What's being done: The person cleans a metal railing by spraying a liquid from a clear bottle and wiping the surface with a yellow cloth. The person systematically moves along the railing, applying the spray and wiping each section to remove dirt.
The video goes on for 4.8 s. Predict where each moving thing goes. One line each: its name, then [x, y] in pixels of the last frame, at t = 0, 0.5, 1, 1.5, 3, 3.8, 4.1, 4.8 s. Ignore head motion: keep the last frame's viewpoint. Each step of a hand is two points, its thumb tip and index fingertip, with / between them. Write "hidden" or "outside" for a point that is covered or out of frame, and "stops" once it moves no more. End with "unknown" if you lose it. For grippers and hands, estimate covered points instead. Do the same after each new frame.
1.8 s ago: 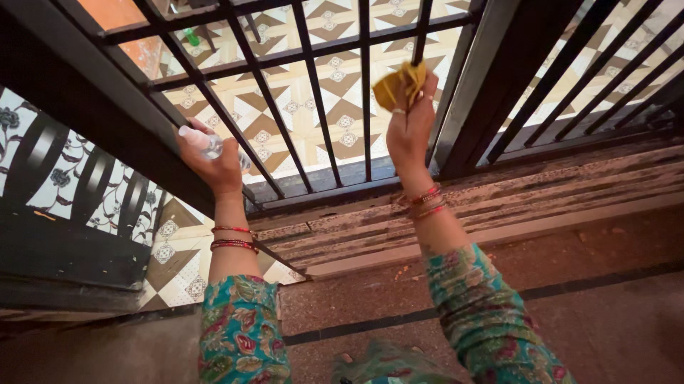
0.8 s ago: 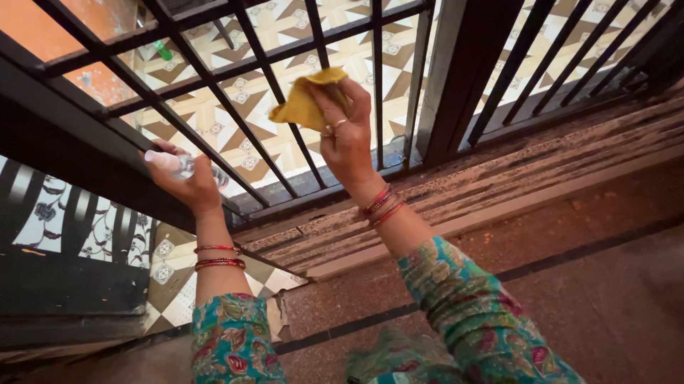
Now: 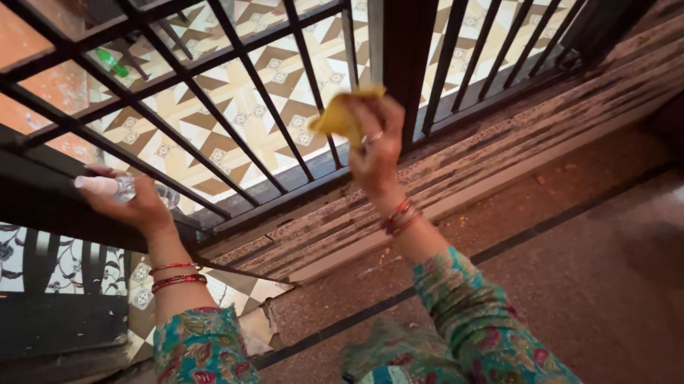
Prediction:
yellow cloth: [344, 114] [366, 141] [335, 122] [349, 141] [310, 113] [283, 128] [272, 132] [241, 131]
clear spray bottle: [126, 189] [113, 207] [130, 208] [142, 197] [204, 161] [201, 152] stops
left hand: [139, 182]/[85, 176] [124, 193]/[89, 187] [138, 200]/[136, 197] [150, 193]/[128, 189] [225, 153]/[163, 136] [219, 142]/[175, 124] [216, 140]/[181, 129] [220, 140]/[184, 127]
right hand: [359, 132]/[350, 98] [369, 167]/[360, 145] [351, 145]/[352, 104] [357, 154]/[361, 128] [337, 126]/[326, 86] [309, 135]/[295, 115] [290, 146]/[268, 126] [267, 146]/[237, 124]

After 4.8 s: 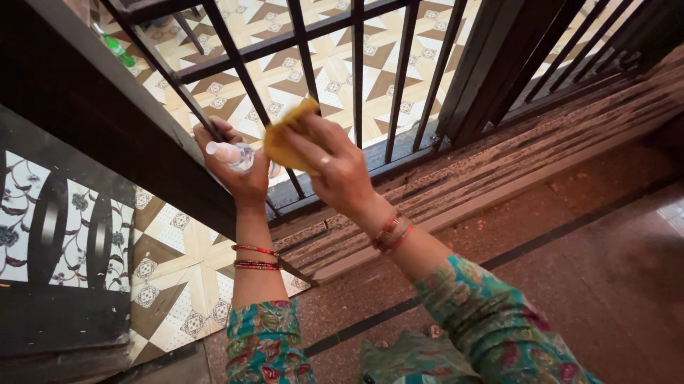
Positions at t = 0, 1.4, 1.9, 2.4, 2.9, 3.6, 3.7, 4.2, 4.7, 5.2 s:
yellow cloth: [289, 139] [299, 208] [362, 161] [471, 158] [493, 30] [442, 129] [433, 101] [418, 98] [401, 132] [392, 112]
clear spray bottle: [242, 158] [239, 153] [247, 150] [248, 148] [232, 157] [230, 157] [232, 159] [240, 154] [250, 150] [255, 143]
left hand: [261, 146]/[228, 133] [261, 141]/[224, 127] [266, 138]/[230, 123] [265, 138]/[214, 112] [251, 145]/[201, 129] [249, 147]/[199, 129] [249, 146]/[206, 128] [258, 141]/[216, 124] [267, 137]/[231, 123] [273, 133]/[240, 119]
right hand: [311, 154]/[287, 131] [309, 230]/[295, 217] [354, 186]/[364, 186] [470, 158]/[469, 156] [492, 42]/[489, 18] [439, 129]/[440, 115] [432, 108]/[434, 87] [432, 92]/[428, 81] [397, 137]/[395, 116] [404, 102]/[397, 94]

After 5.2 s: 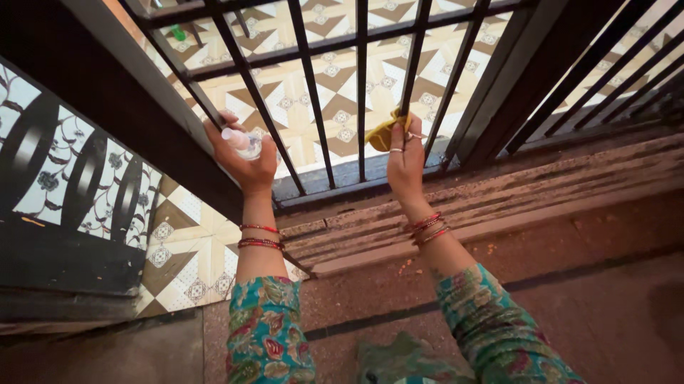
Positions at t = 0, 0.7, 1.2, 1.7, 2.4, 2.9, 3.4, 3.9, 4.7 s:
yellow cloth: [386, 132] [357, 110] [354, 149] [368, 125] [326, 194] [287, 155] [308, 213] [281, 193] [434, 182]
right hand: [398, 125]/[393, 115] [360, 121]/[356, 104] [360, 144]/[360, 135] [354, 155]/[356, 129] [331, 211]/[316, 189] [288, 182]/[282, 163] [320, 222]/[306, 207] [281, 228]/[278, 207] [436, 192]/[435, 181]

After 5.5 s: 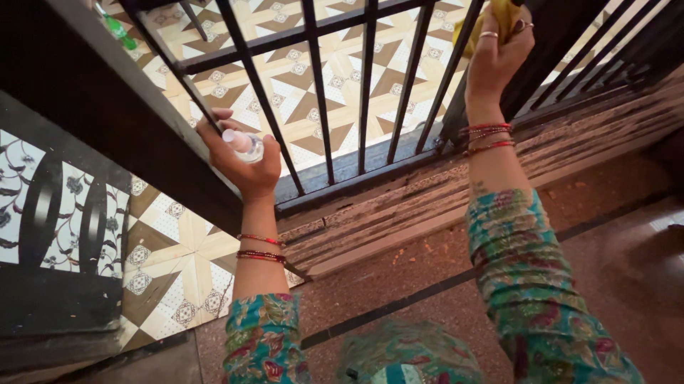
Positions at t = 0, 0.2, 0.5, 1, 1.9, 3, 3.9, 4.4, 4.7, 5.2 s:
yellow cloth: [486, 21] [485, 25] [471, 22] [472, 33] [358, 182] [186, 237] [184, 207] [176, 224] [135, 158] [218, 208]
clear spray bottle: [247, 147] [238, 147] [224, 160] [226, 166] [345, 223] [398, 62] [410, 74] [400, 77] stops
left hand: [266, 135]/[230, 115] [259, 134]/[222, 115] [242, 147]/[193, 123] [247, 154]/[206, 135] [354, 217]/[318, 176] [175, 251]/[180, 236] [190, 222]/[166, 217] [187, 241]/[152, 237] [145, 183]/[107, 168] [219, 224]/[200, 214]
right hand: [493, 16]/[494, 11] [493, 15]/[504, 6] [471, 25]/[468, 24] [471, 30]/[467, 33] [364, 182]/[358, 168] [364, 88]/[391, 47] [385, 94]/[408, 61] [371, 93]/[394, 67] [375, 95]/[411, 58] [372, 94]/[398, 60]

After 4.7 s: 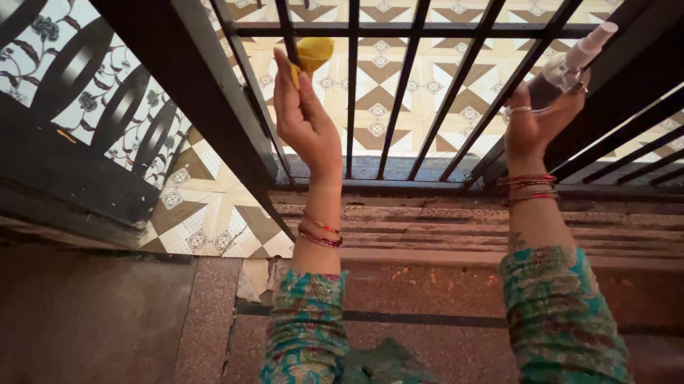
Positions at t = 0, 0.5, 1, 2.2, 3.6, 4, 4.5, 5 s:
yellow cloth: [310, 55] [323, 138] [350, 74] [406, 92] [436, 146] [416, 182] [477, 147] [455, 184]
left hand: [307, 81]/[284, 55] [318, 153]/[306, 137] [356, 103]/[343, 77] [403, 107]/[388, 81] [434, 146]/[420, 126] [419, 181]/[411, 169] [477, 154]/[465, 131] [452, 189]/[449, 175]
right hand: [519, 83]/[570, 59] [521, 80]/[561, 56] [515, 83]/[555, 55] [508, 83]/[549, 56] [507, 83]/[553, 55] [511, 80]/[561, 49] [515, 82]/[561, 55] [525, 82]/[586, 48]

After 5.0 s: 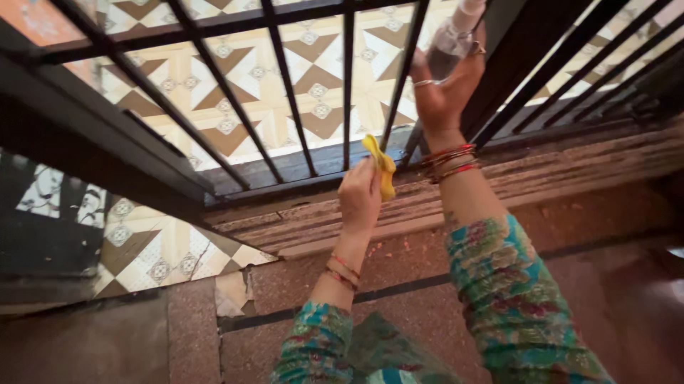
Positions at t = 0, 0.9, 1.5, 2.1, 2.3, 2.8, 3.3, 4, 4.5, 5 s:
yellow cloth: [381, 166] [140, 88] [155, 87] [154, 91] [155, 91] [154, 96] [158, 86] [189, 132] [216, 172] [164, 94]
clear spray bottle: [453, 41] [491, 36] [481, 150] [475, 149] [470, 150] [469, 152] [506, 81] [454, 52] [465, 57] [464, 62]
left hand: [378, 172]/[373, 158] [153, 94]/[155, 83] [167, 96]/[168, 84] [163, 99]/[162, 86] [165, 99]/[165, 89] [162, 102]/[162, 92] [171, 99]/[170, 89] [196, 144]/[194, 136] [230, 180]/[195, 162] [181, 108]/[167, 88]
right hand: [413, 54]/[463, 7] [454, 48]/[506, 6] [460, 166]/[483, 102] [450, 148]/[502, 96] [452, 152]/[493, 87] [450, 147]/[489, 97] [479, 76]/[540, 28] [446, 58]/[470, 28] [450, 64]/[489, 32] [443, 64]/[488, 35]

